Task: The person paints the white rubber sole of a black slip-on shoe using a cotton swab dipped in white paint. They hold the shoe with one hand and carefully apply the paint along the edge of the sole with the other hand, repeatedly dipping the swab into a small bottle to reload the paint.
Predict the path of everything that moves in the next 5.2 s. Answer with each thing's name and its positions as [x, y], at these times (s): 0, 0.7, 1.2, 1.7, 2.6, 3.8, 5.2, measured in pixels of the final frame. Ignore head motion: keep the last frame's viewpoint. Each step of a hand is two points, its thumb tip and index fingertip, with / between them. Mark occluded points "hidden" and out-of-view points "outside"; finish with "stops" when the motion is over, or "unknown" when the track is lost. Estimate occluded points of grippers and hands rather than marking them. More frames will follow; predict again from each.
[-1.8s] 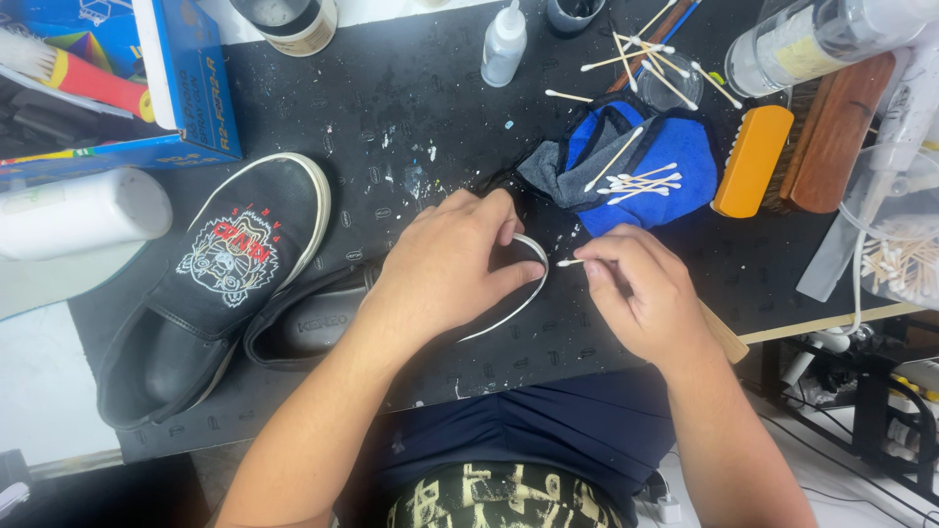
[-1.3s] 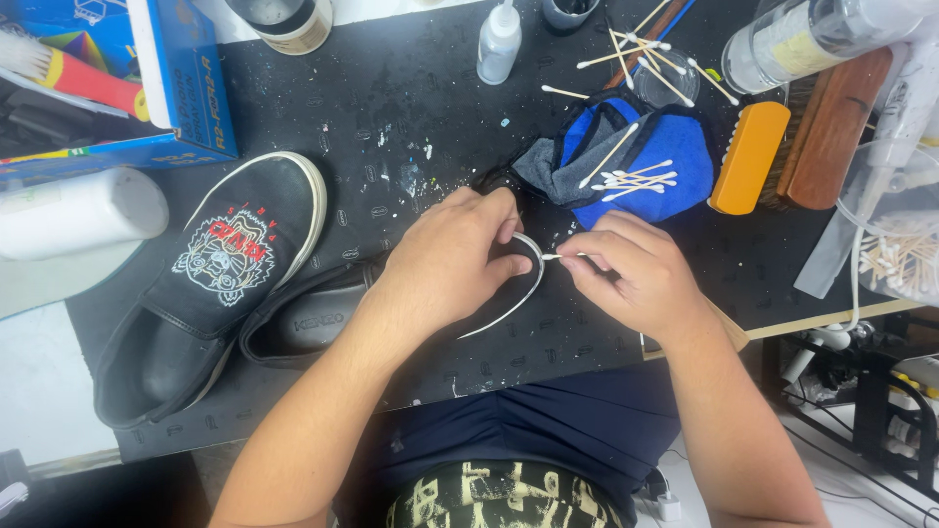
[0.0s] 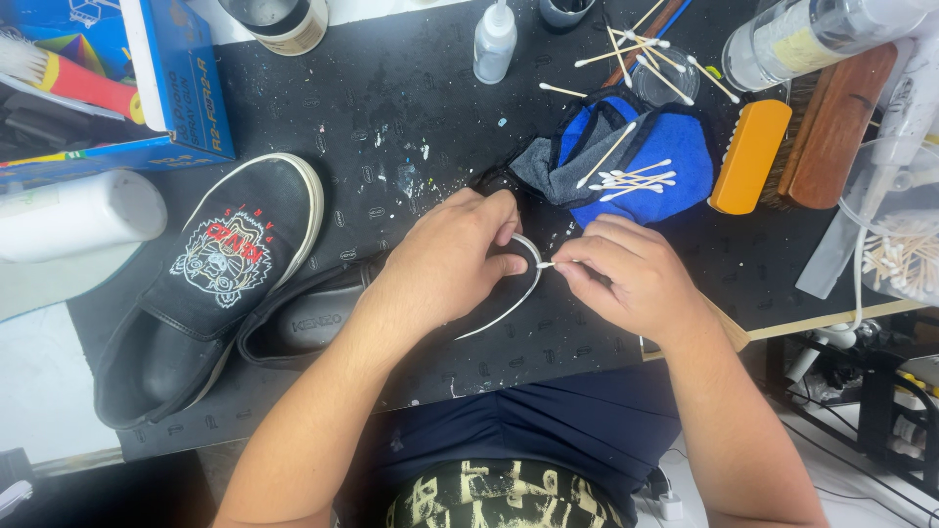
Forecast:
cotton swab: [569, 265] [568, 260] [567, 260] [567, 259] [569, 263] [569, 271] [601, 254]
left hand: [524, 268]/[496, 242] [524, 267]/[496, 243] [524, 268]/[496, 242] [524, 267]/[497, 243] [526, 266]/[496, 242] [524, 266]/[496, 242] [483, 243]/[458, 227]
right hand: [562, 268]/[563, 256] [561, 263]/[564, 252] [560, 263]/[565, 253] [559, 263]/[563, 253] [562, 266]/[565, 258] [559, 269]/[565, 262] [596, 252]/[604, 242]

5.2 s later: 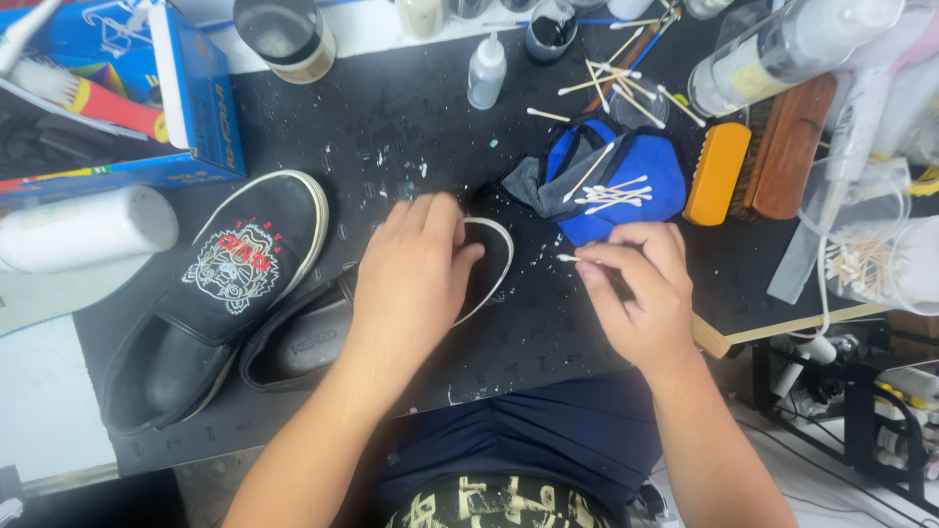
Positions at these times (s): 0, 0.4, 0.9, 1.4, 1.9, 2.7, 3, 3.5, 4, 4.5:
black slip-on shoe with tiger embroidery: [379, 305] [373, 316] [374, 314] [356, 318] stops
cotton swab: [588, 172] [588, 172] [590, 182] [496, 236] [411, 188] [427, 176] [426, 176] [426, 178] [429, 181] [422, 181]
small clear squeeze bottle: [486, 73] [486, 73] [486, 73] [486, 73] [485, 85] [508, 182] [503, 182] [501, 185] [508, 118] [471, 73]
left hand: [478, 252]/[455, 236] [413, 330]/[385, 329] [419, 330]/[397, 324] [487, 260]/[486, 226] [409, 205]/[399, 190] [411, 198]/[408, 185] stops
right hand: [582, 260]/[589, 250] [616, 131]/[639, 80] [605, 185]/[597, 169] [499, 265]/[502, 246] [466, 108]/[499, 85] [509, 204]/[507, 152] [506, 200]/[500, 152] [504, 199]/[499, 155] [501, 142]/[516, 94] [486, 111]/[522, 46]

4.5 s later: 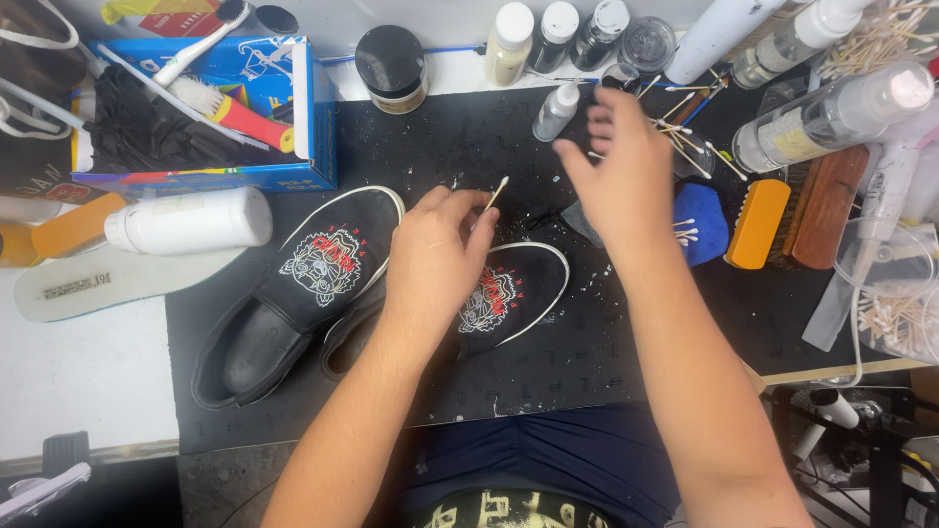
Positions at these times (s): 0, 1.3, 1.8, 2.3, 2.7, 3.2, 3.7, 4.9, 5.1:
cotton swab: [493, 199] [598, 253] [594, 255] [593, 258] [593, 258] [593, 261] [593, 262] [592, 267] [601, 275]
left hand: [493, 212]/[487, 201] [544, 268]/[526, 238] stops
right hand: [559, 143]/[598, 92] [592, 254]/[589, 250] [587, 257]/[588, 252] [585, 260]/[585, 256] [585, 258]/[585, 256] [585, 260]/[586, 258] [584, 261]/[584, 259] [583, 267]/[583, 265] [594, 275]/[599, 271]

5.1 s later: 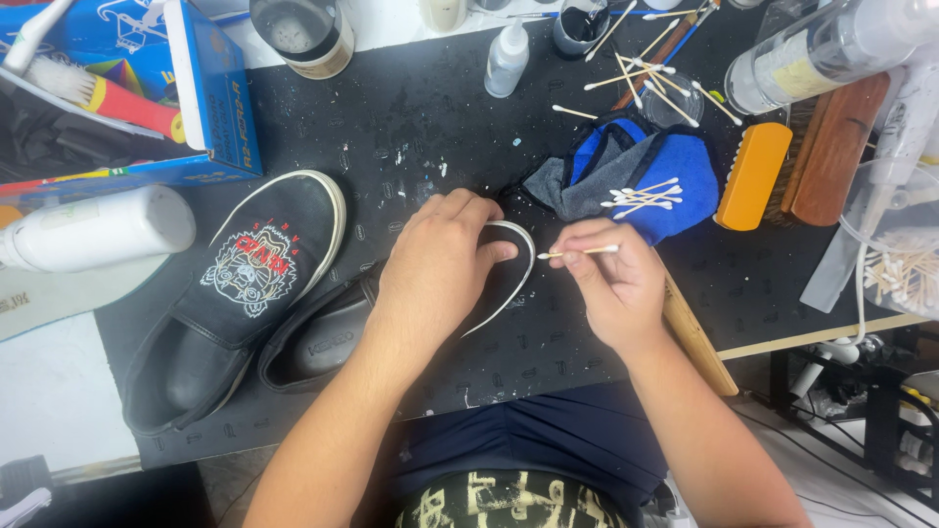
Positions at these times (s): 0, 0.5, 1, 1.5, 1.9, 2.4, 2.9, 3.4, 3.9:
cotton swab: [578, 252] [575, 254] [573, 255] [571, 259] [571, 259] [572, 260] [578, 271] [573, 268] [568, 274]
right hand: [569, 252]/[575, 247] [564, 255]/[570, 250] [561, 253]/[568, 251] [560, 255]/[567, 255] [560, 255]/[569, 254] [559, 253]/[570, 255] [569, 271]/[584, 268] [562, 267]/[574, 266] [557, 272]/[571, 273]

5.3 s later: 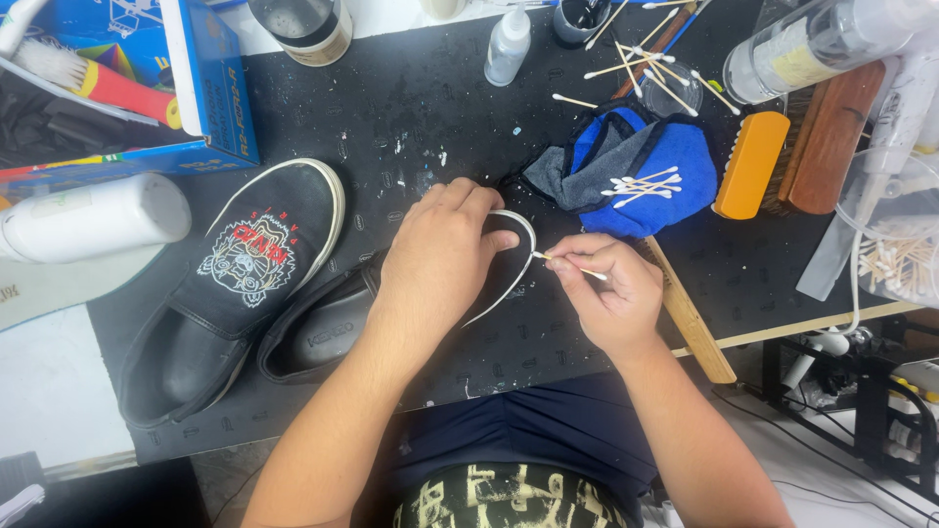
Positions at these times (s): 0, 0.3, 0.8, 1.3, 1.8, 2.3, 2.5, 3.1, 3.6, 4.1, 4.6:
cotton swab: [569, 265] [569, 269] [565, 276] [561, 279] [563, 279] [561, 279] [556, 284] [570, 266] [572, 257] [570, 262] [575, 268]
right hand: [560, 260]/[580, 267] [555, 263]/[576, 271] [550, 267]/[572, 276] [547, 272]/[568, 281] [550, 270]/[571, 280] [546, 272]/[567, 281] [542, 277]/[562, 284] [558, 258]/[576, 267] [560, 253]/[578, 261] [561, 252]/[580, 269] [562, 260]/[583, 274]

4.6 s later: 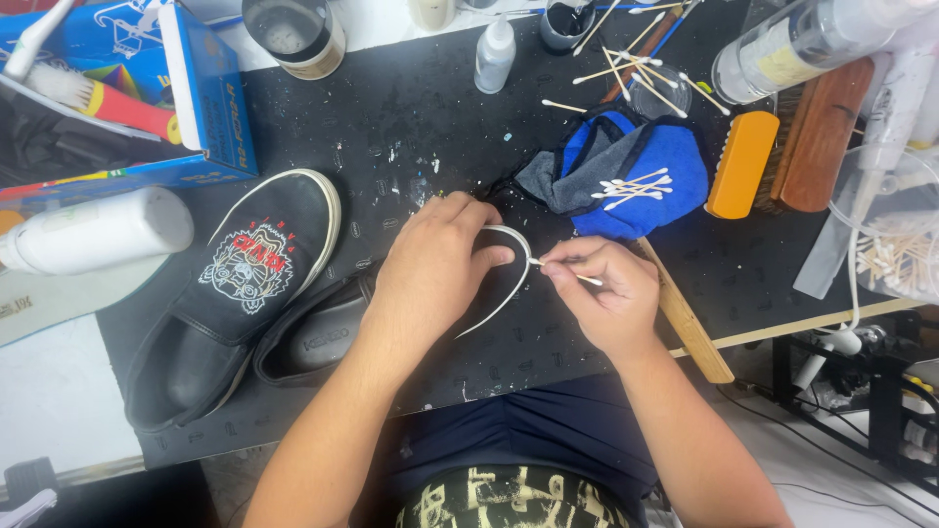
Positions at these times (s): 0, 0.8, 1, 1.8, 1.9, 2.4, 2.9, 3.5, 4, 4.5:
black slip-on shoe with tiger embroidery: [392, 305] [396, 305] [394, 305] [409, 306] [418, 313] [443, 325] [481, 301] [453, 286] [476, 273] [484, 268]
cotton swab: [566, 273] [564, 266] [564, 272] [582, 247] [582, 252] [604, 271] [613, 270] [591, 227] [580, 234] [584, 237]
left hand: [508, 255]/[492, 223] [510, 256]/[494, 225] [509, 255]/[493, 224] [517, 294]/[504, 253] [516, 333]/[508, 292] [451, 363]/[397, 349] [477, 371]/[461, 350] [464, 366]/[449, 345] [469, 344]/[447, 318] [212, 398]/[193, 413]
right hand: [553, 265]/[574, 279] [552, 258]/[575, 276] [551, 260]/[576, 278] [579, 242]/[584, 243] [584, 248]/[581, 249] [604, 272]/[604, 263] [612, 270]/[608, 265] [590, 231]/[586, 225] [582, 230]/[576, 225] [584, 237]/[577, 231]

